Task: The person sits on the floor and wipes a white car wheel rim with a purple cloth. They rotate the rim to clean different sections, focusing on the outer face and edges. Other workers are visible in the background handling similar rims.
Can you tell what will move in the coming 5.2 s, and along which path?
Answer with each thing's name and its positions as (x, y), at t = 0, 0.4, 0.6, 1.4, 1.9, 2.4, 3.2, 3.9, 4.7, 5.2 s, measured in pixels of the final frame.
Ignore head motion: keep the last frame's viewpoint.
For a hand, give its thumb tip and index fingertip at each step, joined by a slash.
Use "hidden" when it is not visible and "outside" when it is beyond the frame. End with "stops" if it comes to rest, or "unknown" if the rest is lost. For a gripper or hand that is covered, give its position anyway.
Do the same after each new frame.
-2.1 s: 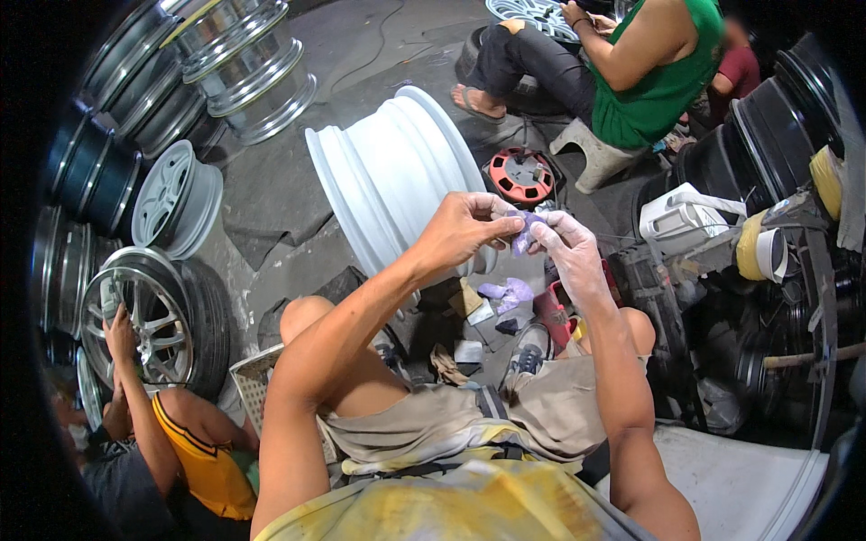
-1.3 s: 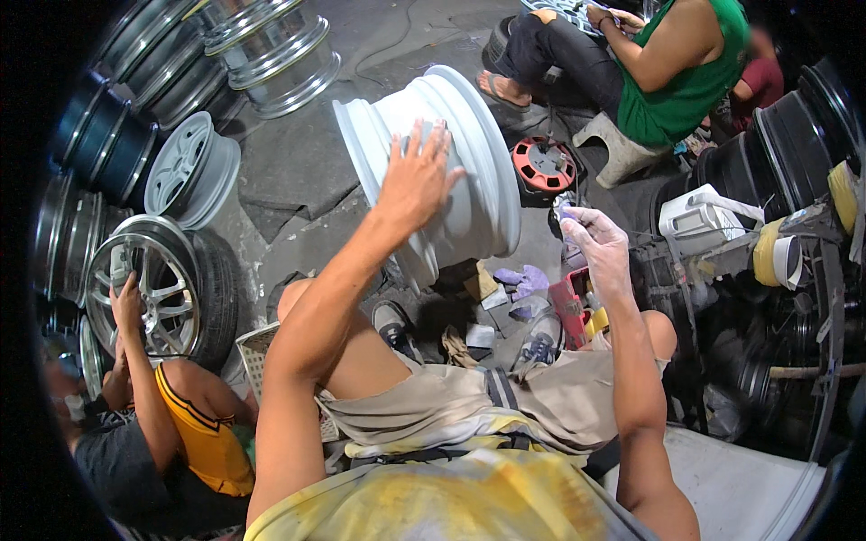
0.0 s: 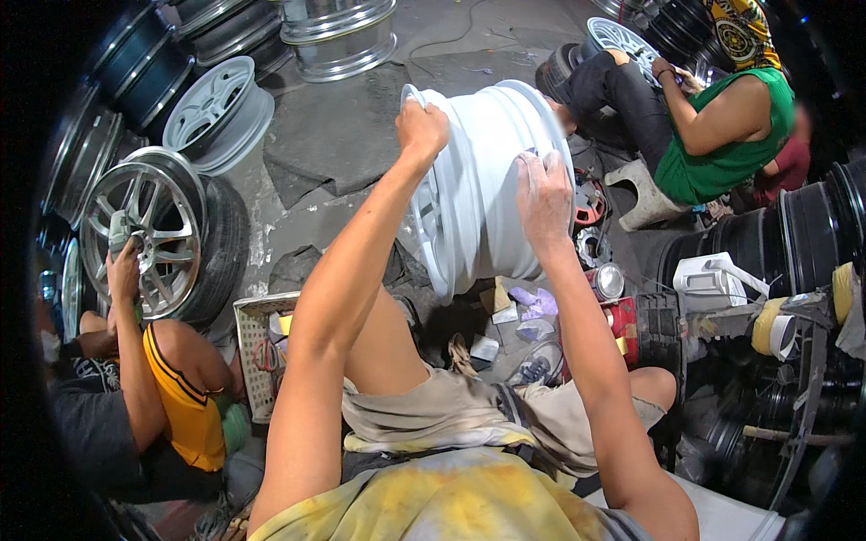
small purple cloth: (525, 158) (529, 156) (530, 174) (528, 156) (537, 209) (539, 193) (532, 174) (541, 226) (530, 174) (516, 138)
left hand: (430, 105)/(422, 106) (431, 108)/(418, 102) (433, 113)/(421, 106) (430, 113)/(416, 104) (431, 116)/(415, 105) (437, 134)/(413, 118) (434, 121)/(419, 107) (436, 123)/(418, 110) (439, 128)/(417, 112) (436, 130)/(417, 113)
right hand: (525, 172)/(528, 163) (527, 170)/(529, 163) (527, 182)/(528, 177) (528, 174)/(531, 168) (532, 210)/(535, 201) (531, 183)/(534, 177) (531, 182)/(531, 169) (537, 239)/(537, 226) (527, 189)/(525, 173) (512, 153)/(513, 144)

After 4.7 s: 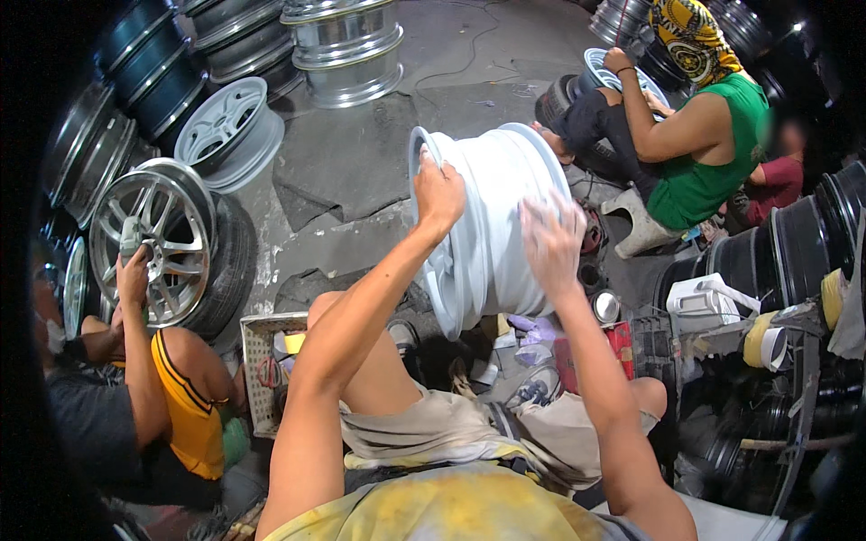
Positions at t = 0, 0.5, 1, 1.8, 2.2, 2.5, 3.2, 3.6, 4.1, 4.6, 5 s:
small purple cloth: (529, 206) (517, 172) (516, 172) (509, 165) (515, 187) (518, 228) (505, 153) (518, 163) (509, 145) (498, 145) (520, 336)
left hand: (446, 162)/(426, 145) (443, 163)/(426, 145) (437, 151)/(426, 139) (435, 155)/(423, 140) (436, 150)/(422, 137) (427, 134)/(417, 127) (439, 151)/(426, 138) (435, 149)/(420, 136) (441, 151)/(424, 137) (439, 145)/(423, 132) (458, 141)/(454, 114)
right hand: (526, 219)/(524, 204) (513, 186)/(513, 177) (514, 183)/(515, 172) (511, 175)/(508, 165) (515, 196)/(513, 186) (516, 235)/(513, 221) (508, 164)/(508, 154) (518, 177)/(517, 167) (510, 156)/(513, 151) (501, 151)/(500, 146) (518, 342)/(518, 333)

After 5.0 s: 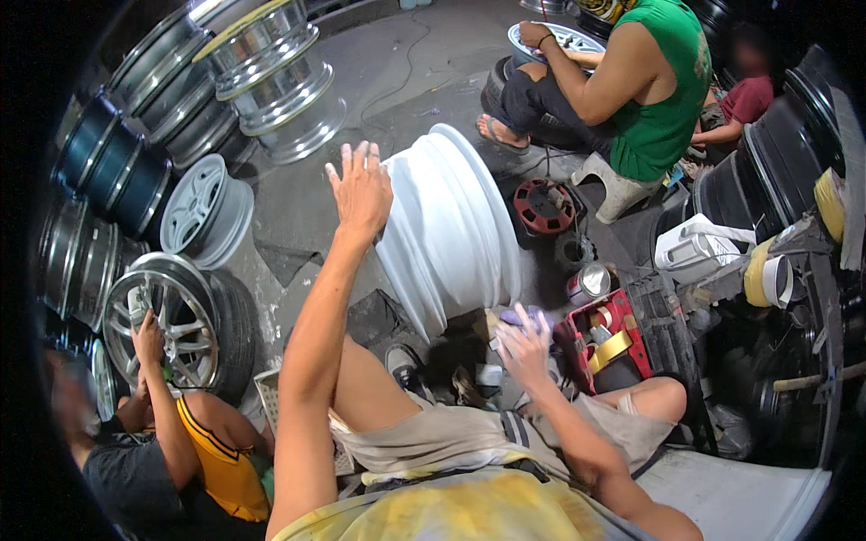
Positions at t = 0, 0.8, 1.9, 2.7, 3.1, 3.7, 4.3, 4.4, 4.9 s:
white car wheel rim: (441, 227) (440, 239) (444, 253) (443, 260) (444, 259) (445, 254) (435, 239) stops
small purple cloth: (502, 334) (504, 338) (548, 299) (481, 247) (486, 266) (449, 185) (452, 204) (474, 254) (475, 243)
left hand: (381, 168)/(371, 144) (448, 242)/(445, 218) (387, 221)/(402, 221) (406, 248)/(425, 255) (398, 235)/(417, 240) (390, 217)/(406, 222) (376, 186)/(387, 190) stops
right hand: (501, 341)/(499, 331) (508, 330)/(507, 335) (539, 293)/(544, 292) (477, 247)/(479, 240) (488, 276)/(481, 254) (451, 203)/(451, 188) (457, 221)/(451, 199) (475, 263)/(469, 241) (477, 251)/(468, 231)

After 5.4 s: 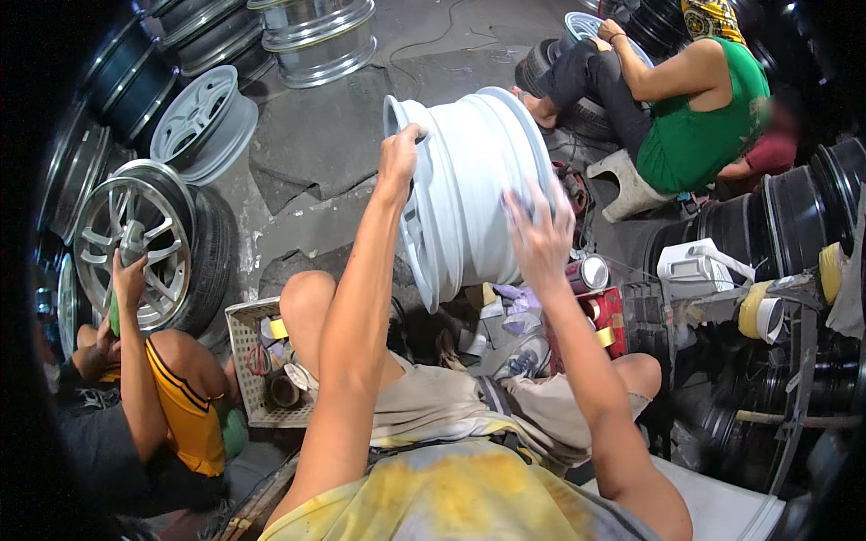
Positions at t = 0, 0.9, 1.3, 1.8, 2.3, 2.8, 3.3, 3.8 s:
small purple cloth: (509, 197) (495, 157) (506, 215) (507, 337) (513, 326) (499, 316) (493, 313) (561, 270)
left hand: (423, 127)/(431, 136) (419, 126)/(425, 138) (413, 99)/(416, 110) (446, 91)/(425, 73) (510, 302)/(499, 274) (525, 229)/(510, 245) (381, 106)/(387, 109) (411, 112)/(416, 126)
right hand: (513, 212)/(511, 191) (499, 167)/(494, 150) (507, 234)/(506, 209) (501, 339)/(504, 341) (503, 336)/(509, 330) (488, 322)/(499, 318) (486, 319)/(495, 311) (562, 271)/(560, 268)

